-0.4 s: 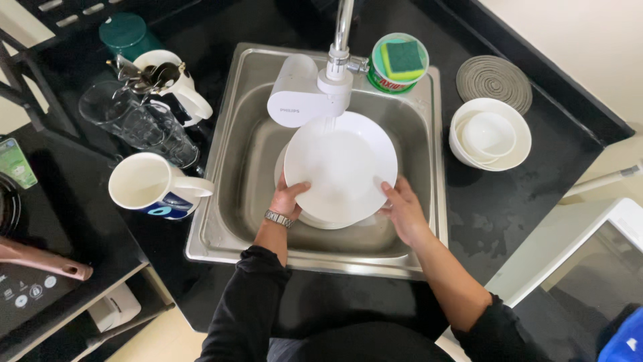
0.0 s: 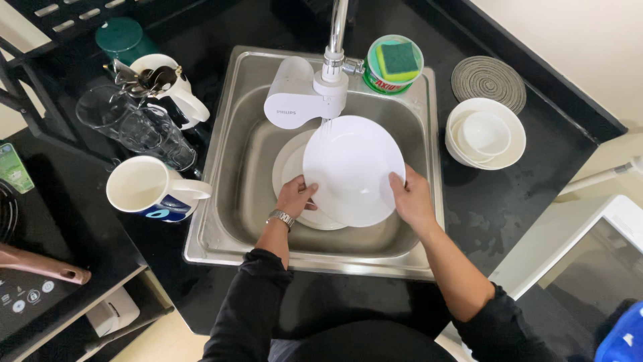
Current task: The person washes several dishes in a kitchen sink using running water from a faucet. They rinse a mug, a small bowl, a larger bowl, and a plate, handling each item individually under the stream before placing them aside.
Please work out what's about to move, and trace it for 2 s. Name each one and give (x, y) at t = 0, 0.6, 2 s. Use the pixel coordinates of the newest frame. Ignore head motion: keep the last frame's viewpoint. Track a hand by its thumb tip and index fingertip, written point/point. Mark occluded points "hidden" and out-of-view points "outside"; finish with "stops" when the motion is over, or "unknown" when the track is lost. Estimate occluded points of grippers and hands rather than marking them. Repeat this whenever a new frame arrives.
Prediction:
large white plate: (354, 171) (377, 194) (355, 198)
left hand: (321, 186)/(317, 183) (304, 172)/(319, 176) (324, 190)/(323, 182)
right hand: (393, 178)/(393, 169) (422, 200)/(423, 185) (489, 151)/(486, 157)

